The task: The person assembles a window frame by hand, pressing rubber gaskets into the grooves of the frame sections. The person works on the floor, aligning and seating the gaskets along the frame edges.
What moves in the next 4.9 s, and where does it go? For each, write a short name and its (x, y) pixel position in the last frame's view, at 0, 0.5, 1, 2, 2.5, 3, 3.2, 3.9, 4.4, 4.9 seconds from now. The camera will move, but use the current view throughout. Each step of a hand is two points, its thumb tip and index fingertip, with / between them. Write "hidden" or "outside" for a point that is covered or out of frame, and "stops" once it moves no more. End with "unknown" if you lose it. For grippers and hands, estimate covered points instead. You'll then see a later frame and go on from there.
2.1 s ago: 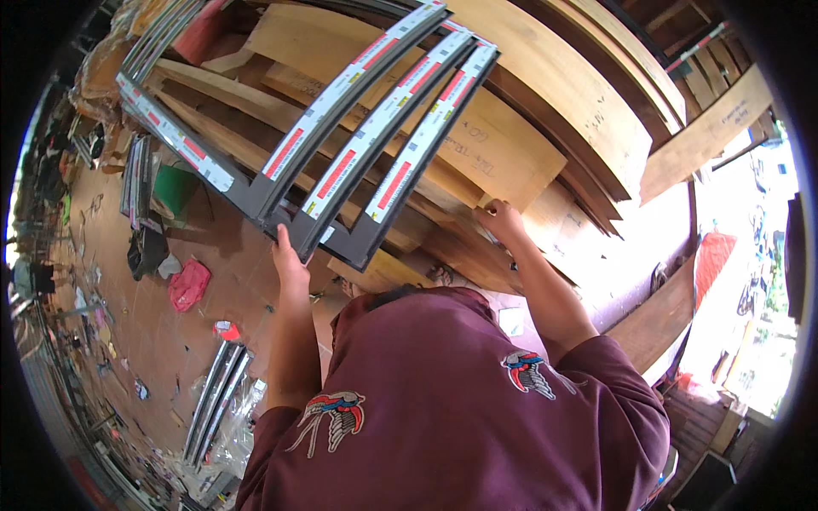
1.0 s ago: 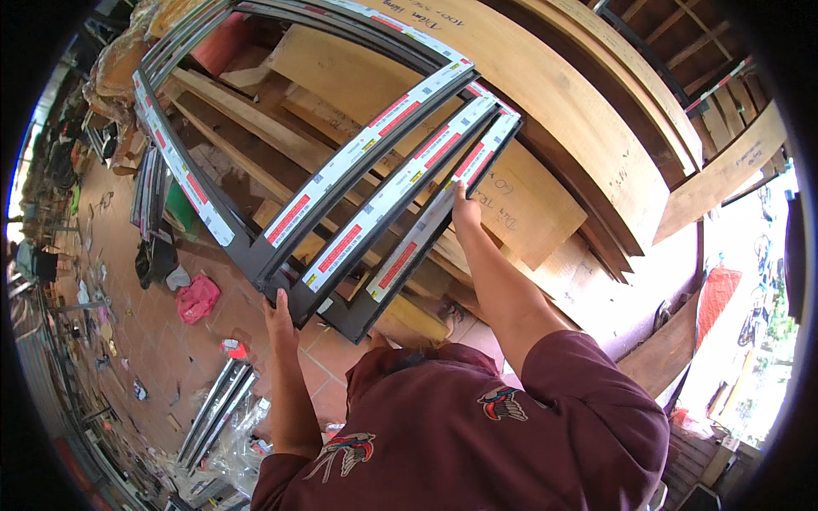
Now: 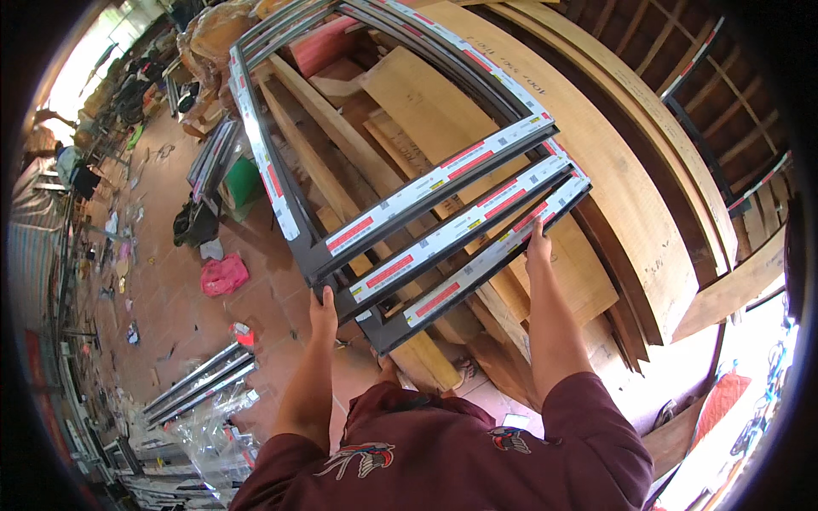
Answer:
stack of dark aluminium window frames with white label film: (426, 189) (423, 194) (418, 193) (409, 195) (413, 188) (425, 188) (422, 194) (419, 197) (421, 201) (431, 204)
left hand: (326, 287)/(319, 280) (316, 286)/(310, 282) (309, 280)/(296, 278) (310, 303)/(301, 309) (316, 296)/(302, 305) (316, 298)/(320, 302) (312, 303)/(323, 302) (313, 307)/(323, 305) (307, 290)/(316, 288) (309, 287)/(319, 286)
right hand: (537, 217)/(529, 234) (533, 229)/(523, 251) (531, 230)/(519, 245) (523, 227)/(504, 229) (519, 218)/(533, 236) (538, 189)/(567, 195) (546, 148)/(566, 152) (545, 156)/(560, 156) (553, 170)/(575, 181) (558, 176)/(577, 187)

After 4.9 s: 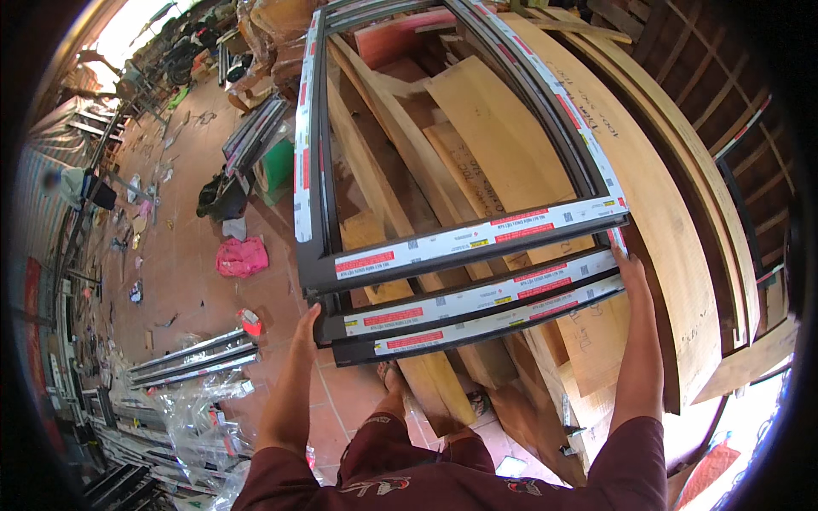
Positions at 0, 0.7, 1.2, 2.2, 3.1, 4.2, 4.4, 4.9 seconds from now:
stack of dark aluminium window frames with white label film: (467, 240) (461, 226) (468, 212) (483, 202) stops
flat metal knife blade: hidden hidden hidden (562, 431) (566, 441) (510, 475) hidden hidden
left hand: (315, 307)/(327, 306) (310, 277)/(325, 278) (283, 278)/(277, 277) (420, 277)/(421, 247) (422, 221)/(422, 186) (448, 299)/(453, 251) (451, 303)/(452, 265) (451, 302)/(450, 258)
right hand: (611, 241)/(626, 254) (615, 249)/(624, 264) (589, 255)/(618, 256) (571, 444)/(578, 448) (555, 439)/(564, 432) (505, 473)/(511, 474) (478, 394)/(486, 394) (459, 331)/(447, 329)

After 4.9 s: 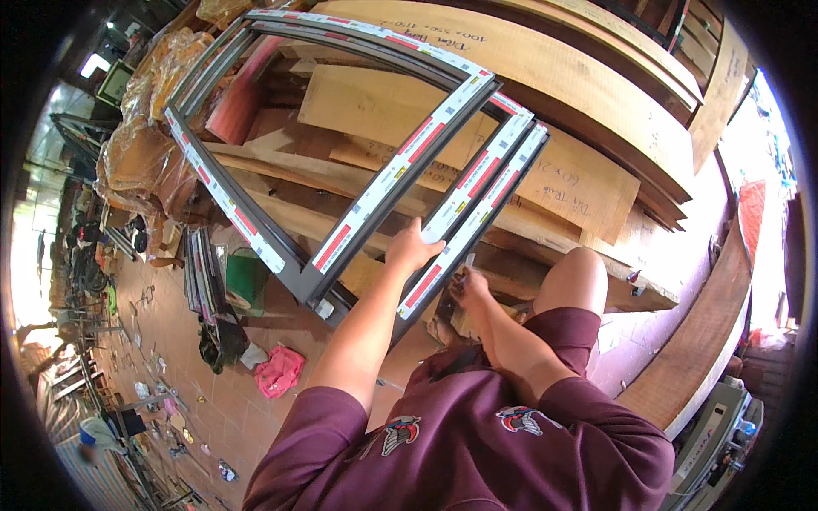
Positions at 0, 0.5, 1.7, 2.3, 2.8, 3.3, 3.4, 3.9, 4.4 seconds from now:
flat metal knife blade: hidden hidden hidden hidden hidden (516, 296) (524, 301) (506, 313) (498, 304)
left hand: (442, 246)/(414, 220) (436, 248)/(412, 222) (419, 242)/(395, 216) (418, 243)/(397, 216) (412, 248)/(388, 222) (428, 216)/(421, 205) (440, 199)/(434, 190) (469, 83)/(459, 85) (470, 75)/(461, 82)
right hand: (467, 264)/(458, 270) (444, 235)/(428, 234) (440, 243)/(427, 244) (444, 250)/(432, 251) (458, 274)/(447, 280) (511, 298)/(504, 305) (520, 304)/(512, 312) (503, 313)/(503, 326) (499, 313)/(498, 326)

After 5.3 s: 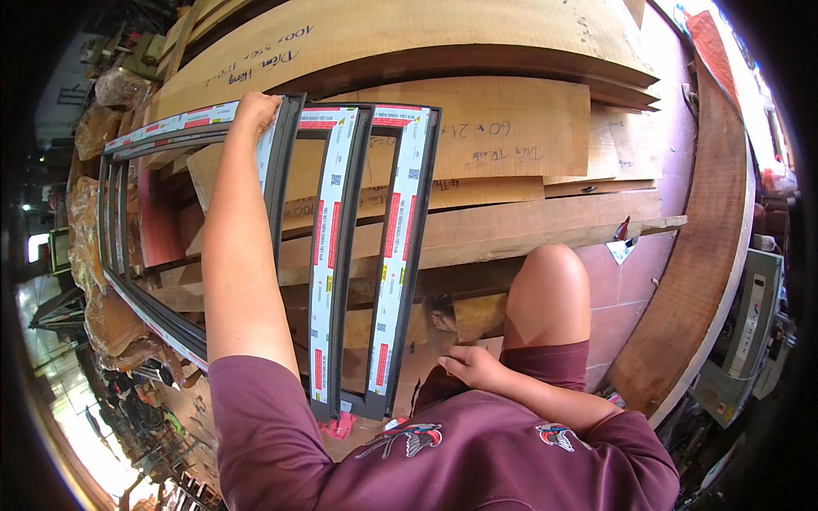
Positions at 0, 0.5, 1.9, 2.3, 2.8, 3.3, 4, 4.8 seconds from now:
flat metal knife blade: hidden hidden hidden hidden hidden (424, 307) (288, 124) (280, 150)
left hand: (280, 98)/(276, 111) (274, 100)/(271, 112) (272, 103)/(271, 115) (240, 118)/(246, 133) (249, 124)/(255, 131) (239, 137)/(251, 137) (230, 141)/(240, 144) (245, 137)/(237, 136)
right hand: (440, 362)/(452, 366) (437, 362)/(448, 367) (438, 366)/(448, 369) (433, 368)/(443, 372) (434, 365)/(444, 370) (435, 298)/(425, 294) (295, 126)/(305, 140) (279, 156)/(282, 166)

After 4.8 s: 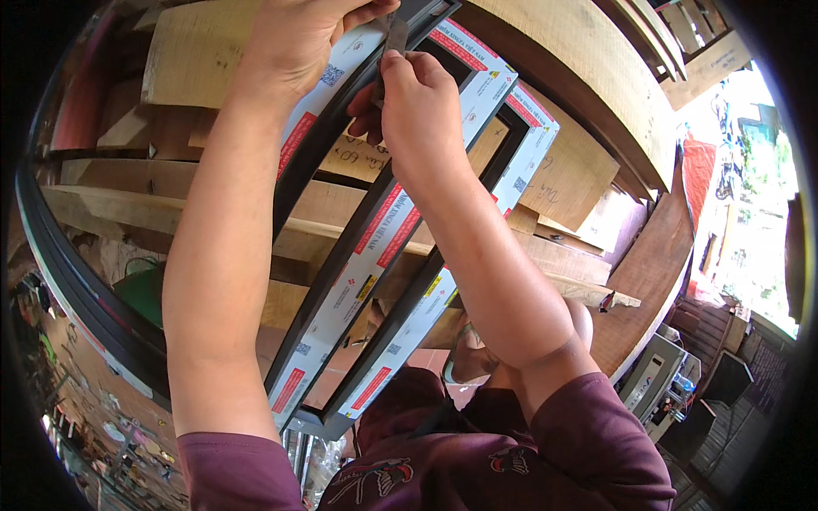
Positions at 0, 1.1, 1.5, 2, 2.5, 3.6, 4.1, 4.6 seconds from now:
flat metal knife blade: (395, 43) (400, 45) (395, 44) (385, 36) (384, 32) (489, 91) (524, 193) (508, 201)
left hand: outside (374, 9)/outside (380, 15)/(382, 2) (378, 12)/(378, 7) (373, 2)/outside outside (300, 8)/outside (354, 12)/(359, 32)
right hand: (393, 51)/(372, 67) (395, 54)/(375, 75) (389, 53)/(366, 75) (381, 37)/(361, 56) (380, 40)/(361, 57) (481, 104)/(461, 122) (523, 206)/(507, 214) (507, 218)/(495, 228)

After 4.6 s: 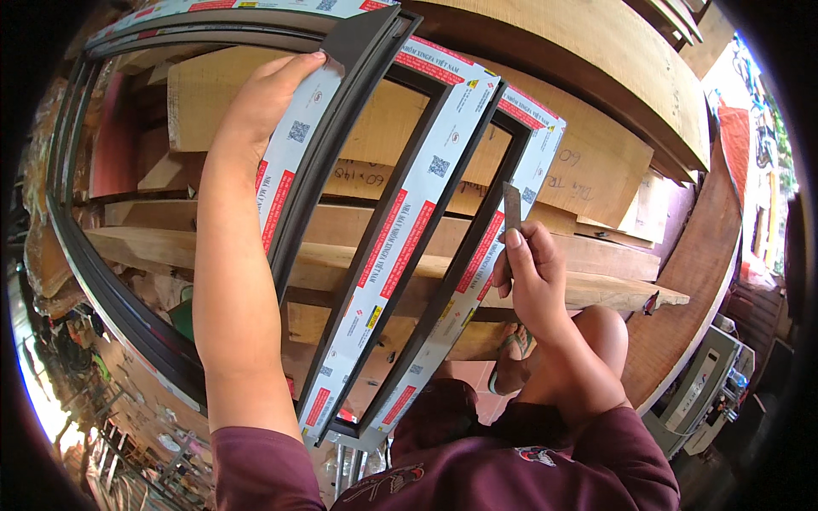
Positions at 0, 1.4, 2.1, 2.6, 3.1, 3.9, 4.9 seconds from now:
flat metal knife blade: (513, 215) (520, 230) (511, 223) (502, 212) (500, 219) (498, 228) (505, 229)
left hand: (317, 56)/(333, 71) (307, 39)/(319, 65) (380, 2)/(374, 8) (371, 1)/(368, 5) outside/(362, 4) outside/(360, 3) outside
right hand: (512, 234)/(503, 244) (526, 247)/(512, 257) (515, 239)/(503, 249) (504, 229)/(495, 243) (502, 237)/(493, 249) (502, 247)/(495, 259) (508, 248)/(499, 259)

